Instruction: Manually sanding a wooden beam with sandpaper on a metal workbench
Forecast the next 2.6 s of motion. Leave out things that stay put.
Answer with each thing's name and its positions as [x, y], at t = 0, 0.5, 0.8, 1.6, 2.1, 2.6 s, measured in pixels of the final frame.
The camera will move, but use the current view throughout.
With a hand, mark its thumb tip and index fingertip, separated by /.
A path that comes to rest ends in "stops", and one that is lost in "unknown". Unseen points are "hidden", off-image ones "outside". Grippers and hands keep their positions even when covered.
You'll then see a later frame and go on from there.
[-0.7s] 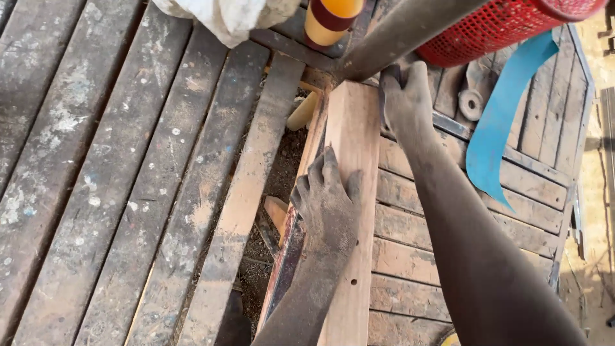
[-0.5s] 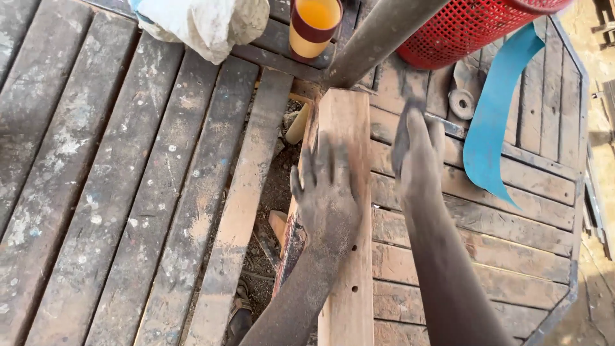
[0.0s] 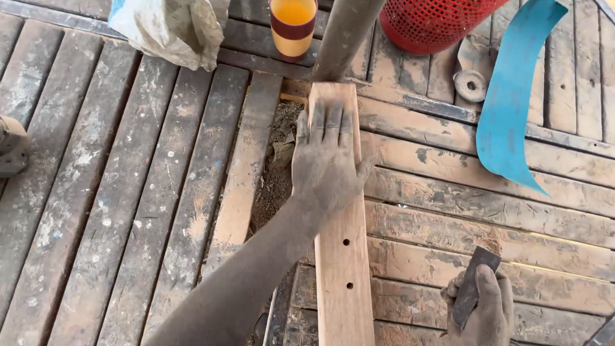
dark folded sandpaper piece: [474, 285] [447, 287] [421, 313] [382, 318] [373, 275] [368, 252]
left hand: [389, 180]/[385, 144] [317, 102]/[278, 91] [306, 228]/[301, 200] [294, 249]/[274, 232] [295, 230]/[268, 233] [288, 229]/[273, 236]
right hand: [487, 270]/[477, 284] [454, 273]/[460, 259] [427, 297]/[424, 281] [379, 303]/[379, 274] [374, 252]/[382, 260] [368, 226]/[380, 235]

